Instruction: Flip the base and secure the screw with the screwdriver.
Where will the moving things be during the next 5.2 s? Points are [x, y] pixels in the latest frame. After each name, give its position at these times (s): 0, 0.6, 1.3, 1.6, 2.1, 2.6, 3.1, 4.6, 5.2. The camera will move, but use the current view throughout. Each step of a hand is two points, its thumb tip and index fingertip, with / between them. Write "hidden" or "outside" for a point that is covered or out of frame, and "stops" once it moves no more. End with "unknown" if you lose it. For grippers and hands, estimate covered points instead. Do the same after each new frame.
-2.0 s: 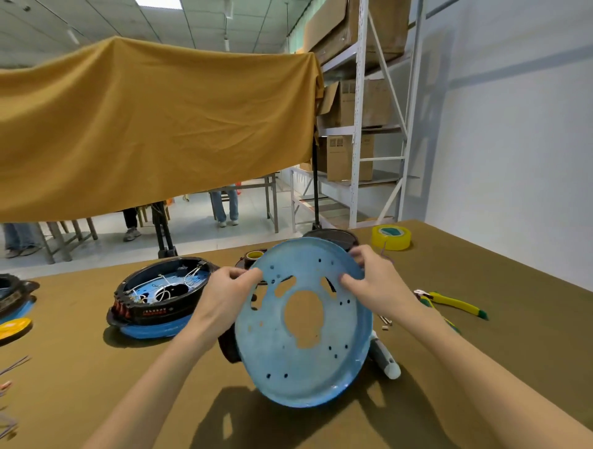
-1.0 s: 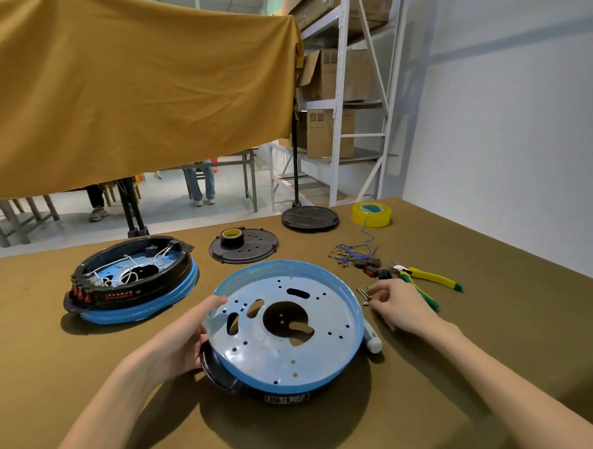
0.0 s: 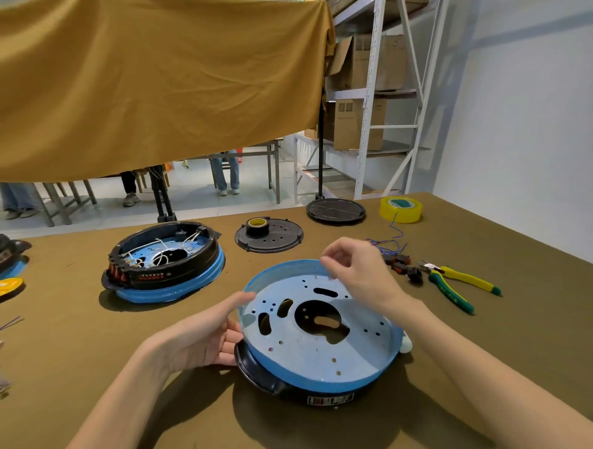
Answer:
round blue and black appliance base: [320, 330] [323, 331] [323, 332] [323, 332] [324, 332] [321, 332] [327, 336] [340, 344] [351, 355]
small silver screw: hidden [254, 304] [246, 310] [245, 310] [250, 307] [252, 301] [282, 283] [263, 314] [266, 333]
left hand: [258, 298]/[257, 328] [252, 290]/[262, 336] [254, 291]/[260, 337] [254, 291]/[260, 338] [254, 291]/[261, 338] [257, 284]/[261, 329] [284, 264]/[287, 296] [269, 295]/[272, 340] [271, 309]/[277, 359]
right hand: [325, 259]/[322, 259] [260, 290]/[259, 288] [251, 305]/[250, 306] [249, 305]/[251, 309] [255, 308]/[247, 302] [258, 294]/[253, 295] [289, 280]/[281, 283] [268, 309]/[266, 310] [273, 324]/[271, 326]

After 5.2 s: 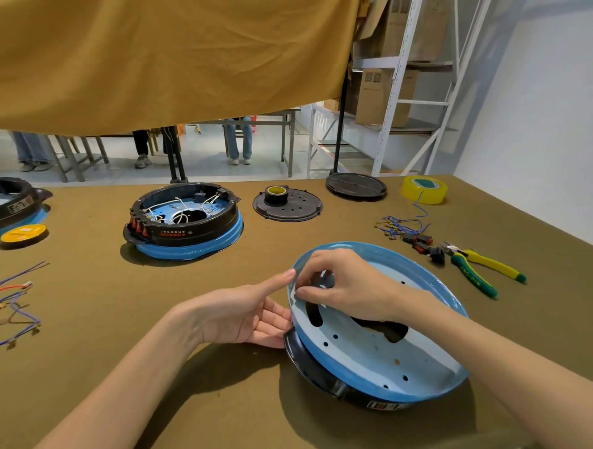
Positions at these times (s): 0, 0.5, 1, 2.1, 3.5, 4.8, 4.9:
round blue and black appliance base: [374, 325] [379, 328] [379, 327] [377, 327] [333, 290] [341, 291] [349, 294]
grey and white screwdriver: hidden hidden hidden hidden [417, 298] [355, 203] [338, 204]
small silver screw: [296, 295] [296, 303] [298, 300] [300, 301] [271, 271] [275, 275] [283, 282]
left hand: [297, 274]/[297, 323] [298, 277]/[296, 325] [299, 277]/[299, 327] [298, 279]/[297, 324] [271, 254]/[275, 295] [275, 256]/[266, 279] [283, 263]/[272, 283]
right hand: [299, 288]/[296, 290] [299, 295]/[298, 298] [302, 294]/[298, 295] [296, 292]/[301, 293] [403, 258]/[406, 271] [376, 159]/[365, 183] [356, 159]/[347, 188]

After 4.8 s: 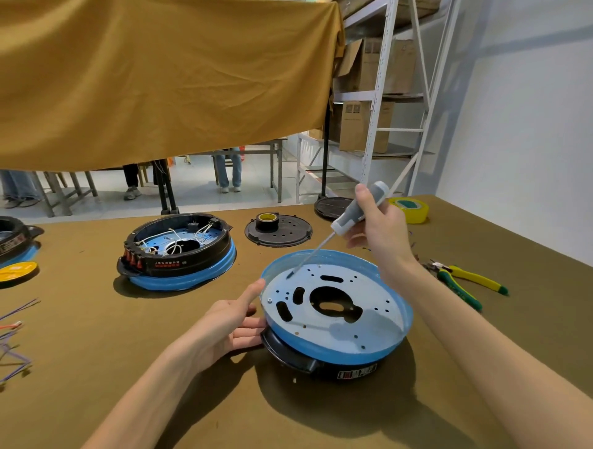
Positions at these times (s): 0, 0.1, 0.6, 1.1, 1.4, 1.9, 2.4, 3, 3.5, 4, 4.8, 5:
round blue and black appliance base: [335, 312] [342, 315] [349, 319] [349, 318] [350, 318] [353, 299] [362, 270] [316, 250] [316, 255] [316, 254] [318, 256] [325, 264]
grey and white screwdriver: [342, 227] [326, 229] [316, 237] [309, 243] [310, 242] [333, 218] [396, 191] [370, 210] [343, 203] [343, 205] [347, 208] [341, 201]
small silver screw: [270, 300] [277, 307] [285, 309] [285, 310] [286, 309] [294, 272] [328, 219] [302, 200] [282, 206] [282, 205] [286, 206] [286, 214]
left hand: [269, 281]/[261, 305] [277, 287]/[267, 308] [282, 292]/[274, 311] [282, 290]/[273, 311] [282, 289]/[274, 310] [286, 269]/[275, 281] [330, 228]/[299, 214] [304, 209]/[272, 197] [277, 208]/[255, 210] [278, 205]/[253, 208] [283, 210]/[257, 214] [281, 214]/[257, 223]
right hand: [358, 186]/[350, 208] [340, 187]/[333, 213] [322, 193]/[316, 209] [312, 199]/[310, 216] [312, 199]/[310, 216] [338, 181]/[343, 186] [417, 166]/[421, 174] [385, 211]/[388, 213] [350, 182]/[353, 199] [342, 195]/[351, 207] [347, 199]/[365, 224] [350, 213]/[362, 185]

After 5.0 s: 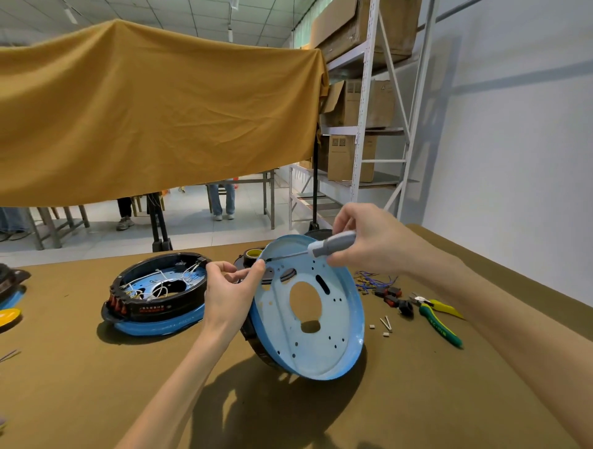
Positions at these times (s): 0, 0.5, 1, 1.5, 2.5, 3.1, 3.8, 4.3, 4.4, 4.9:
round blue and black appliance base: [304, 308] [327, 348] [333, 359] [342, 372] [350, 376] [362, 379] [367, 376] [375, 376] stops
grey and white screwdriver: [315, 250] [296, 268] [295, 270] [293, 278] [295, 286] [297, 290] [314, 281] [318, 274] [319, 271] [324, 273]
small silver screw: [266, 260] [276, 313] [282, 322] [281, 337] [286, 345] [293, 350] [298, 345] [303, 342] stops
left hand: [261, 260]/[239, 269] [269, 309]/[267, 329] [275, 319]/[268, 333] [276, 323]/[276, 341] [282, 331]/[274, 351] [288, 338]/[279, 358] [281, 349]/[289, 365] [290, 373]/[301, 366] [290, 369]/[301, 363] [292, 364]/[303, 362]
right hand: [323, 261]/[334, 235] [286, 253]/[296, 236] [288, 255]/[288, 233] [282, 258]/[286, 239] [278, 255]/[287, 241] [284, 270]/[284, 246] [298, 260]/[302, 241] [300, 244]/[309, 234] [302, 241]/[311, 233] [317, 255]/[319, 231]

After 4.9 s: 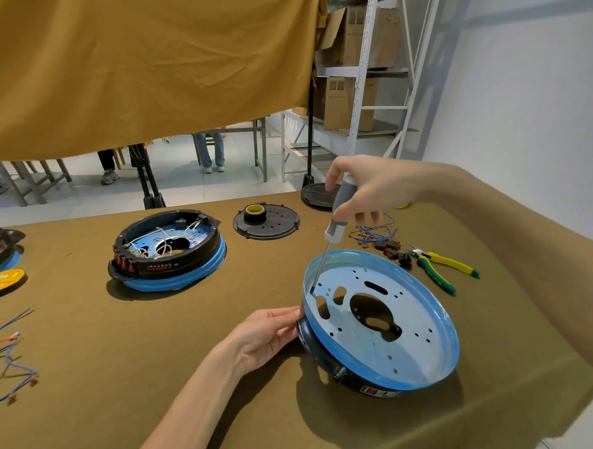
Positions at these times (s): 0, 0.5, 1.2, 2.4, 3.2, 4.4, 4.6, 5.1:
grey and white screwdriver: [335, 231] [333, 237] [328, 241] [317, 244] [316, 245] stops
left hand: [302, 315]/[312, 313] [302, 316]/[312, 314] [294, 305]/[302, 315] [292, 296]/[305, 318] [293, 303]/[304, 318] stops
right hand: [329, 214]/[329, 189] [322, 221]/[324, 187] [312, 215]/[320, 193] [305, 229]/[301, 195] [294, 217]/[298, 187] [300, 229]/[301, 198] [307, 233]/[298, 198] [311, 233]/[305, 202]

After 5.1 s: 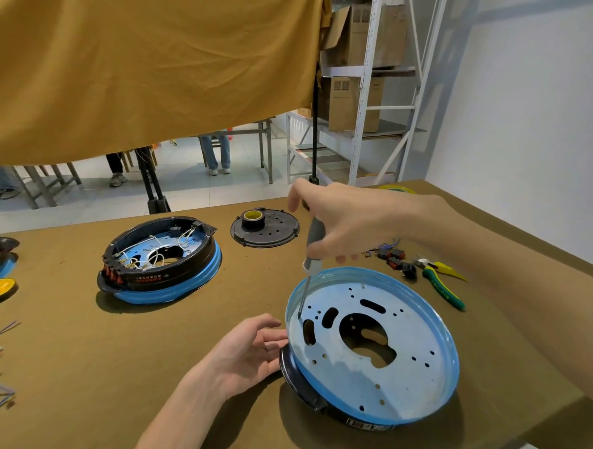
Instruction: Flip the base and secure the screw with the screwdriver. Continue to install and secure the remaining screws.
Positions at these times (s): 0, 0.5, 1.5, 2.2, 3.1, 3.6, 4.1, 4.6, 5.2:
round blue and black appliance base: [370, 348] [370, 348] [371, 346] [369, 346] [368, 345] [367, 346] [366, 346] [331, 322] [301, 250]
grey and white screwdriver: [312, 263] [314, 262] [316, 262] [315, 265] [315, 265] [310, 264] [311, 264] [370, 236] [376, 300]
small silver screw: [299, 318] [300, 317] [300, 318] [300, 319] [300, 319] [299, 319] [298, 319] [274, 289] hidden
left hand: [285, 324]/[298, 339] [288, 326]/[296, 338] [288, 313]/[305, 341] [298, 313]/[304, 342] [299, 313]/[304, 342] [299, 313]/[305, 343] [298, 313]/[302, 340] [274, 291]/[281, 302] [293, 291]/[280, 235]
right hand: [302, 247]/[296, 214] [306, 252]/[296, 215] [299, 244]/[299, 209] [291, 233]/[307, 223] [290, 227]/[320, 237] [277, 230]/[313, 229] [274, 230]/[316, 230] [378, 236]/[371, 250] [368, 306]/[380, 295]

